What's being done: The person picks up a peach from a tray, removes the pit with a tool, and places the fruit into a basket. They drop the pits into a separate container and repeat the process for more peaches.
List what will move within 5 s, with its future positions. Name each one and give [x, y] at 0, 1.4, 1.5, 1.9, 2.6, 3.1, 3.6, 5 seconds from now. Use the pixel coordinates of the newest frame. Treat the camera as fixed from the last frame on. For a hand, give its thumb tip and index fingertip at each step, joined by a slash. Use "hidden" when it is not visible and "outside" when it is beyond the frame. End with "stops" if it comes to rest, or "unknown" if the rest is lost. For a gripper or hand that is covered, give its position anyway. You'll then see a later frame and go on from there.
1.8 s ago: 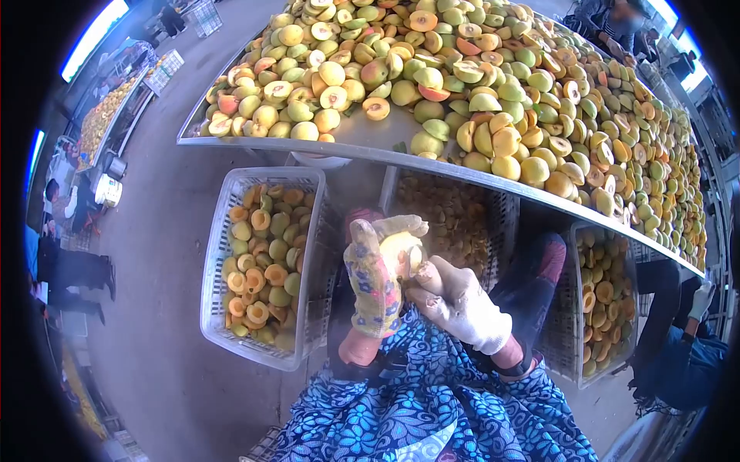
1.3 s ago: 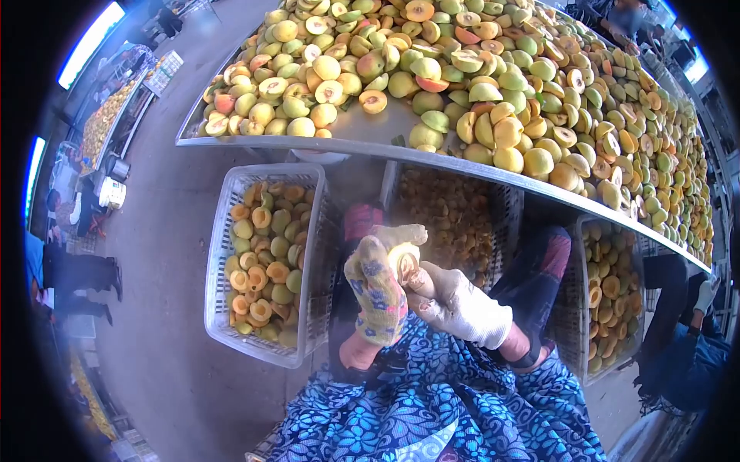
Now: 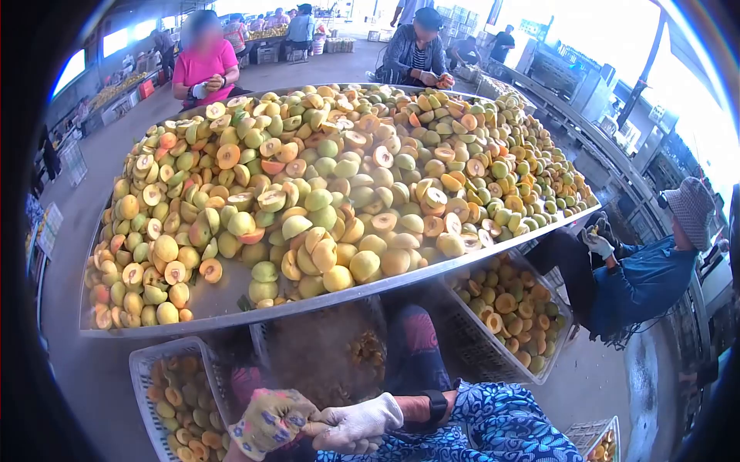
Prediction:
metal pitting tool with wooden handle: [312, 429] [323, 369] [326, 370] [327, 378] [330, 391] [308, 379] [275, 404] [282, 398]
orange-fleshed peach half: [175, 273] [175, 273] [175, 273] [175, 273] [189, 265] [187, 368] [255, 397] [266, 384]
left hand: [309, 409]/[311, 417] [174, 387]/[167, 380] [173, 397]/[159, 381] [160, 264]/[152, 232] [185, 278]/[179, 253] [167, 368]/[182, 346] [219, 397]/[242, 375] [253, 390]/[256, 372]
right hand: [320, 441]/[335, 444] [334, 381]/[332, 364] [333, 386]/[334, 371] [347, 406]/[352, 398] [337, 406]/[336, 390] [314, 398]/[317, 390] [278, 425]/[286, 412] [283, 415]/[283, 414]

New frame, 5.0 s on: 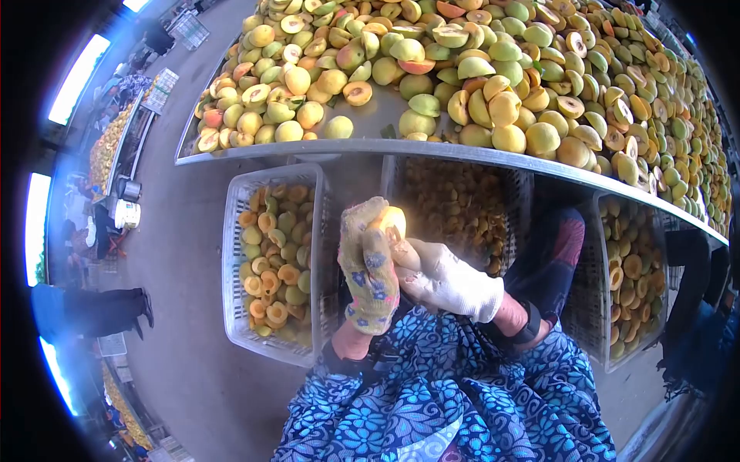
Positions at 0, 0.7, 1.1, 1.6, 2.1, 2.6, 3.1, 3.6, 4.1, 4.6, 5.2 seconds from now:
metal pitting tool with wooden handle: [401, 251] [407, 259] [407, 260] [410, 252] [398, 253] [400, 258] [441, 223] [452, 243] hidden hidden [443, 219]
white plastic basket of peach halves: [277, 261] [277, 261] [277, 261] [277, 261] [277, 261] [277, 261] [277, 261] [277, 261] [277, 261] [279, 239] [277, 251]
orange-fleshed peach half: [388, 226] [394, 248] [401, 242] [420, 228] [393, 226] [387, 237] [325, 237] [265, 211] hidden hidden hidden
left hand: [371, 229]/[383, 208] [412, 238]/[411, 209] [390, 218]/[408, 224] [423, 207]/[432, 213] [361, 203]/[386, 201] [346, 209]/[387, 209] [282, 209]/[321, 207] [243, 192]/[251, 192] [294, 218]/[284, 204] [316, 207]/[309, 189] [276, 208]/[273, 198]
right hand: [395, 272]/[390, 270] [406, 280]/[406, 287] [403, 278]/[399, 279] [404, 266]/[412, 283] [385, 272]/[395, 263] [384, 272]/[393, 266] [436, 237]/[451, 229] [445, 257]/[452, 240] [443, 235]/[451, 224] [454, 201]/[460, 193] [448, 227]/[446, 206]

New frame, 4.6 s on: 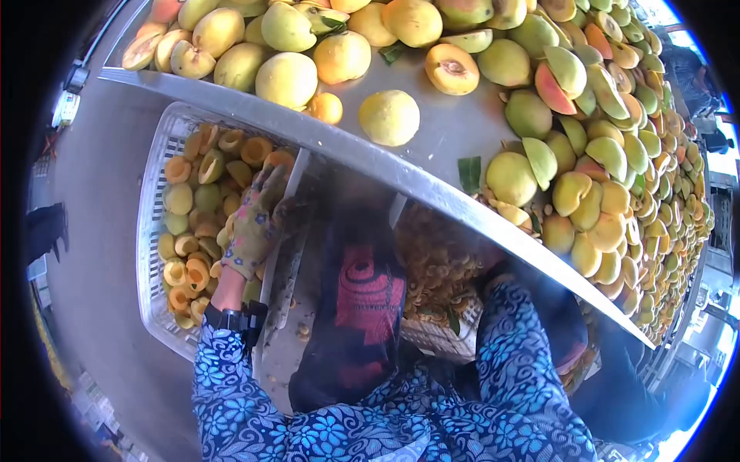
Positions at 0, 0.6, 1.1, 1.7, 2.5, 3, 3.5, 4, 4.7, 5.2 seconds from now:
metal pitting tool with wooden handle: hidden [462, 288] [457, 376] [486, 345] [261, 269] [261, 178] [267, 183] [296, 177] [467, 387] [535, 435]
left hand: [284, 200]/[280, 166] [222, 186]/[219, 165] [264, 174]/[266, 154] [213, 174]/[204, 150] [151, 221]/[139, 214] [154, 218]/[147, 211] [160, 225]/[156, 217] [229, 203]/[215, 178] [290, 213]/[298, 189] [300, 195]/[306, 180]
right hand: [452, 227]/[458, 216] [467, 306]/[468, 269] [458, 393]/[463, 379] [480, 360]/[490, 350] [290, 292]/[288, 265] [268, 182]/[267, 169] [277, 191]/[278, 176] [300, 195]/[305, 177] [448, 383]/[452, 379] [523, 438]/[525, 428]

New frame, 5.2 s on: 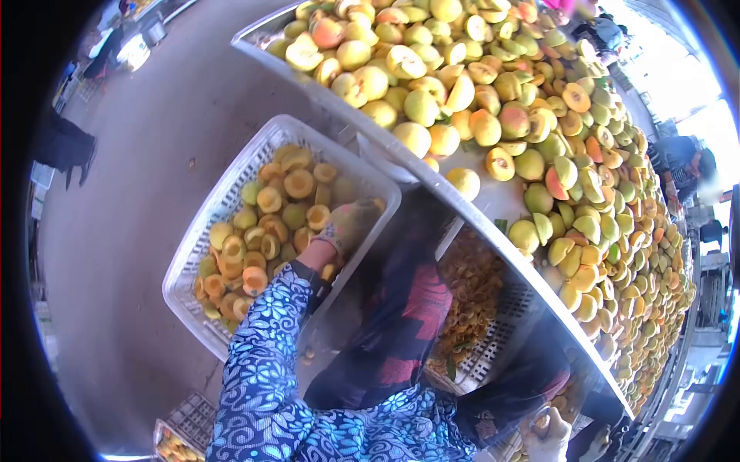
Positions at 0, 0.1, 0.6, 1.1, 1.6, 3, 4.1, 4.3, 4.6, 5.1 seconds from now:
metal pitting tool with wooden handle: [542, 420] [530, 412] [489, 365] [536, 353] [540, 389] [503, 373] [519, 357] [514, 378] [510, 375] [506, 376]
yellow-orange peach half: [499, 164] [499, 164] [499, 164] [552, 257] [507, 379] [530, 374] [387, 315] [379, 241] hidden hidden
pale yellow-green peach half: [462, 184] [462, 184] [462, 184] [462, 184] [462, 184] [462, 184] [462, 184] [462, 184] [462, 184] [549, 201]
left hand: [375, 224]/[381, 215] [371, 221]/[376, 214] [487, 187]/[481, 165] [541, 270]/[549, 256] [505, 377]/[517, 357] [541, 353]/[536, 356] [374, 259]/[406, 299] [393, 191]/[374, 185] [492, 201]/[491, 162] [561, 183]/[556, 175]
right hand: [532, 424]/[533, 415] [514, 416]/[519, 414] [476, 377]/[472, 371] [518, 365]/[513, 350] [519, 412]/[514, 384] [495, 387]/[499, 373] [504, 367]/[500, 371] [499, 391]/[497, 393] [497, 388]/[496, 387] [495, 389]/[493, 387]

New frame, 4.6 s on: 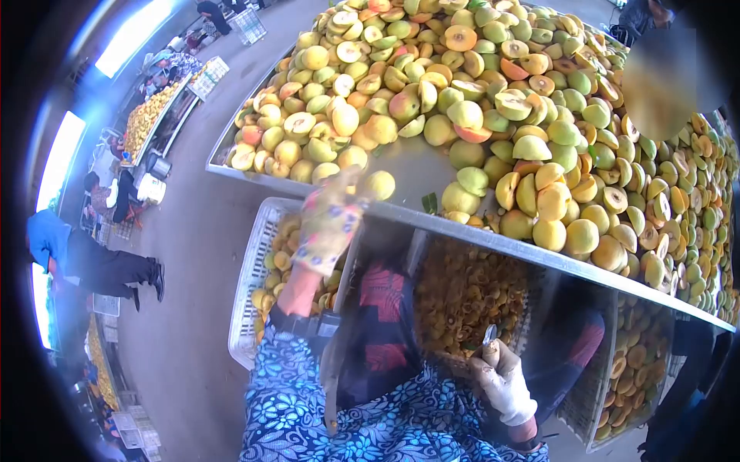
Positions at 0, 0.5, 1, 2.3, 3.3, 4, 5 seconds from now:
metal pitting tool with wooden handle: [490, 345] [487, 348] [414, 353] [422, 349] [433, 358] [473, 336] [474, 326]
pale yellow-green peach half: [379, 185] [384, 164] [395, 335] [408, 340] [415, 325] hidden hidden
red-blushed peach half: [472, 133] [472, 133] [472, 133] [472, 133] [472, 133] [472, 133] [412, 153]
left hand: [365, 191]/[349, 163] [352, 150]/[385, 138] [353, 304]/[408, 297] [366, 317]/[423, 313] [388, 287]/[432, 306] [441, 96]/[430, 73] [403, 176]/[398, 162]
right hand: [473, 363]/[477, 363] [473, 365]/[476, 362] [405, 380]/[423, 366] [416, 369]/[426, 358] [436, 392]/[438, 396] [469, 354]/[469, 342] [465, 343]/[463, 333]

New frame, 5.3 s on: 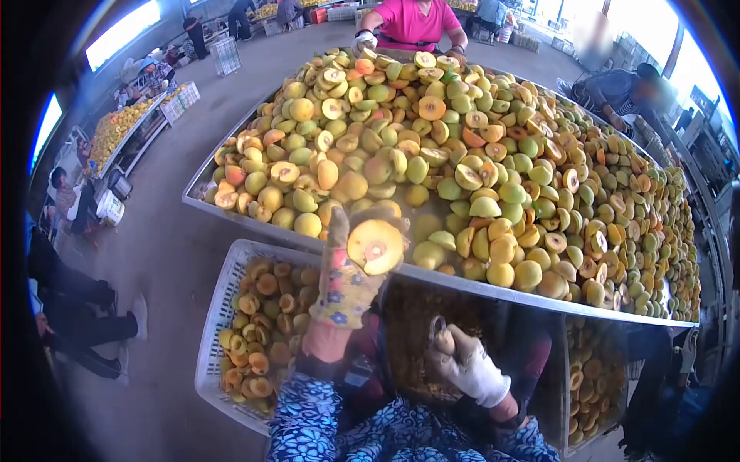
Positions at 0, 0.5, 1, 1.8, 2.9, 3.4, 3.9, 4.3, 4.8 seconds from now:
metal pitting tool with wooden handle: [442, 336] [433, 324] [465, 324] [433, 365] [380, 345] [378, 353] [376, 361] [383, 367] [402, 378]
large yellow peach half: [376, 245] [407, 312] [428, 360] [419, 354] hidden hidden [361, 355] [380, 351] hidden
left hand: [340, 212]/[385, 209] [377, 285]/[409, 275] [430, 361]/[432, 330] [401, 340]/[416, 317] [376, 347]/[387, 342] [363, 357]/[363, 345] [324, 341]/[374, 322] [369, 331]/[387, 336] [414, 345]/[415, 345]
right hand: [434, 355]/[441, 350] [424, 345]/[433, 332] [442, 351]/[439, 337] [422, 387]/[425, 379] [387, 387]/[375, 383] [361, 392]/[351, 380] [374, 381]/[371, 372] [376, 386]/[372, 382] [400, 394]/[410, 402]

